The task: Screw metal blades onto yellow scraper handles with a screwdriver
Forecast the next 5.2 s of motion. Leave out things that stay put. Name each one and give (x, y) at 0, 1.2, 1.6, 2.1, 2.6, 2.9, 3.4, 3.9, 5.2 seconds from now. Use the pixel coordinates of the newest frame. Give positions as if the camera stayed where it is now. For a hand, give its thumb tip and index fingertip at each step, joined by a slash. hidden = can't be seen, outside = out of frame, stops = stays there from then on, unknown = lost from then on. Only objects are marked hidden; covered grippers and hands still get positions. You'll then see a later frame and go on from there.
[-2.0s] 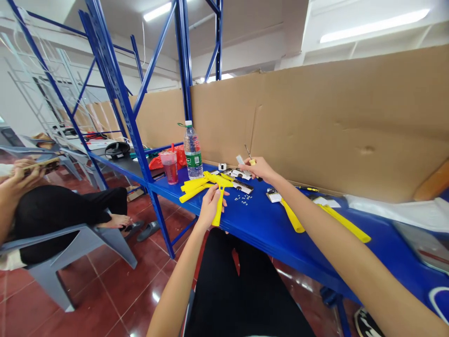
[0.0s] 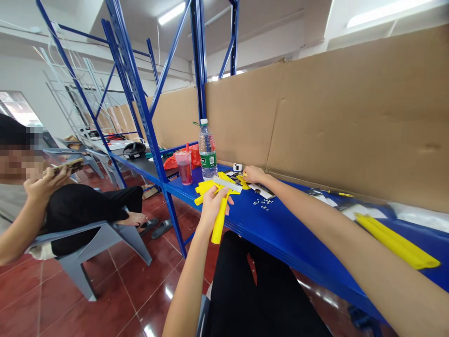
yellow scraper handle: (220, 220) (249, 233) (249, 235) (249, 233) stops
black and yellow screwdriver: (244, 174) (294, 204) (290, 209) (287, 210) stops
metal scraper blade: (228, 185) (263, 201) (265, 206) (264, 200) (262, 199) (265, 200) stops
yellow clamp plate: (241, 179) (271, 193) (265, 198) (261, 201) (259, 202) (262, 204) stops
left hand: (230, 187)/(225, 192) (267, 203)/(260, 206) (267, 203)/(262, 206) (269, 206)/(262, 210) (269, 205)/(262, 215) (269, 208)/(262, 219) stops
right hand: (243, 179)/(245, 178) (275, 195)/(280, 188) (271, 199)/(273, 195) (266, 205)/(269, 205) (265, 209)/(269, 209) (266, 205)/(268, 208) (266, 207)/(270, 204) (267, 206)/(272, 206) (266, 206)/(268, 202)

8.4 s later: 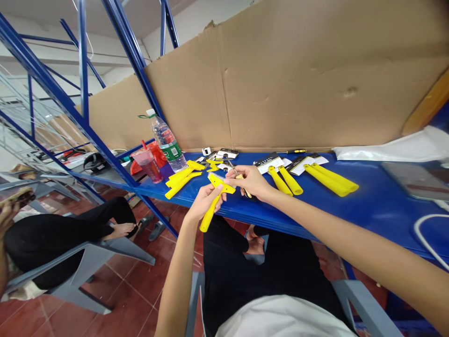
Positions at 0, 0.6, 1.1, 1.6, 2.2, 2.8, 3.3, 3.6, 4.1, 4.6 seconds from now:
black and yellow screwdriver: (241, 181) (241, 182) (240, 180) (240, 180) (240, 179) (240, 180) (245, 176) (242, 177) (243, 170) (245, 162)
metal scraper blade: (222, 179) (222, 179) (222, 178) (223, 179) (224, 179) (223, 180) (207, 174) (209, 173) (213, 177) (218, 175)
yellow clamp plate: (221, 183) (221, 184) (221, 184) (221, 184) (221, 185) (221, 185) (207, 178) (208, 178) (212, 182) (216, 180)
left hand: (223, 185)/(224, 197) (222, 184)/(224, 197) (224, 185)/(225, 197) (224, 186)/(225, 197) (224, 186)/(225, 193) (224, 186)/(224, 195) (210, 176)/(212, 186) (211, 178)/(214, 187) (215, 180)/(217, 189) (221, 181)/(220, 187)
right hand: (222, 182)/(227, 178) (222, 184)/(226, 179) (222, 180)/(226, 182) (221, 182)/(226, 182) (225, 179)/(225, 177) (223, 181)/(225, 181) (235, 183)/(236, 180) (230, 186)/(235, 183) (235, 176)/(237, 180) (229, 162)/(233, 163)

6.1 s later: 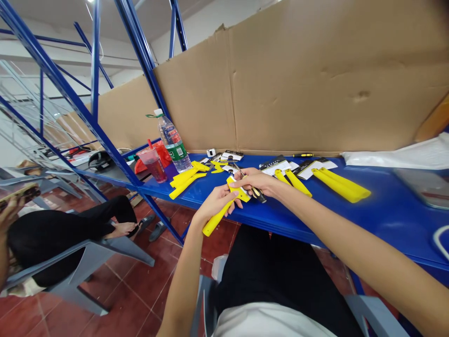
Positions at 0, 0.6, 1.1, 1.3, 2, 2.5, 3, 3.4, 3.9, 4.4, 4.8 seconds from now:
yellow scraper handle: (220, 214) (212, 204) (212, 204) (212, 203) (218, 205) (219, 207) (217, 209) (216, 209) (227, 191) (228, 183) (228, 183)
black and yellow screwdriver: (253, 191) (245, 178) (244, 179) (244, 179) (239, 176) (242, 179) (255, 192) (257, 193) (257, 189) stops
metal scraper blade: (240, 184) (216, 174) (219, 175) (220, 174) (224, 175) (225, 176) (228, 178) (228, 177) (234, 176) (234, 172) (234, 171)
yellow clamp plate: (238, 190) (215, 179) (218, 179) (218, 179) (222, 179) (222, 179) (226, 182) (227, 182) (233, 181) (233, 177) (232, 177)
left hand: (243, 192)/(242, 193) (222, 177)/(219, 181) (222, 179)/(220, 183) (223, 179)/(221, 182) (229, 179)/(226, 182) (230, 180)/(228, 184) (233, 183)/(232, 185) (235, 184)/(230, 183) (232, 190)/(235, 177) (231, 190)/(241, 183) (232, 190)/(239, 183)
right hand: (225, 187)/(236, 180) (236, 186)/(237, 183) (237, 186)/(239, 185) (237, 186)/(239, 186) (231, 177)/(232, 180) (230, 183)/(232, 184) (229, 190)/(233, 182) (229, 184)/(235, 186) (231, 177)/(241, 179) stops

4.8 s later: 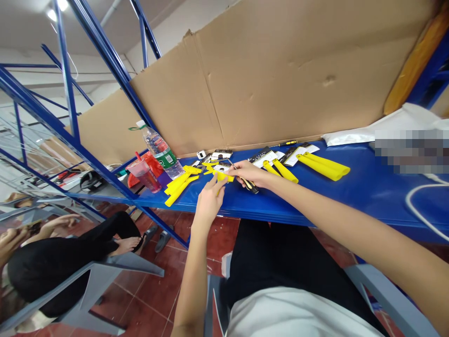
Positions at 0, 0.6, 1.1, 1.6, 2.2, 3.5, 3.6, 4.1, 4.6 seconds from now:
yellow scraper handle: (220, 183) (218, 188) (208, 196) (198, 199) (199, 198) (202, 193) (206, 195) (220, 199) (220, 200)
black and yellow screwdriver: (247, 183) (247, 183) (246, 176) (237, 165) (237, 169) (235, 154) (236, 153) (225, 168) (228, 162)
metal scraper blade: (223, 170) (223, 170) (205, 162) (194, 163) (194, 163) hidden hidden hidden hidden
left hand: (224, 189)/(230, 181) (223, 186)/(229, 179) (210, 183)/(204, 174) (192, 180)/(187, 178) (192, 178)/(187, 171) (201, 178)/(198, 169) (207, 178)/(204, 170) (222, 178)/(217, 170) (222, 179)/(217, 169)
right hand: (221, 173)/(230, 175) (221, 171)/(230, 174) (230, 164)/(232, 166) (232, 169)/(232, 162) (232, 172)/(231, 170) (227, 159)/(230, 161) (225, 156)/(228, 159) (223, 169)/(224, 170) (217, 171)/(222, 170)

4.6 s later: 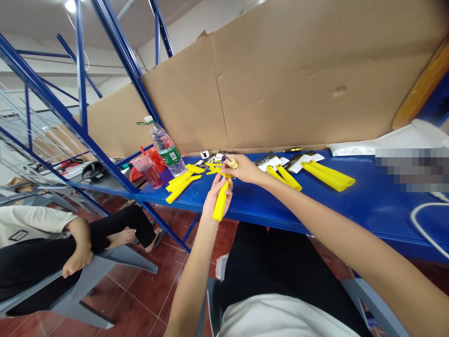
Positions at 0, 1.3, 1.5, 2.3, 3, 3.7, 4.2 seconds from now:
black and yellow screwdriver: (232, 164) (235, 143) (236, 141) (238, 144) stops
right hand: (220, 171)/(225, 171) (231, 148)/(238, 135) (230, 143)/(242, 127) (230, 142)/(237, 127) (232, 147)/(234, 120) (226, 151)/(231, 127) (229, 152)/(235, 119)

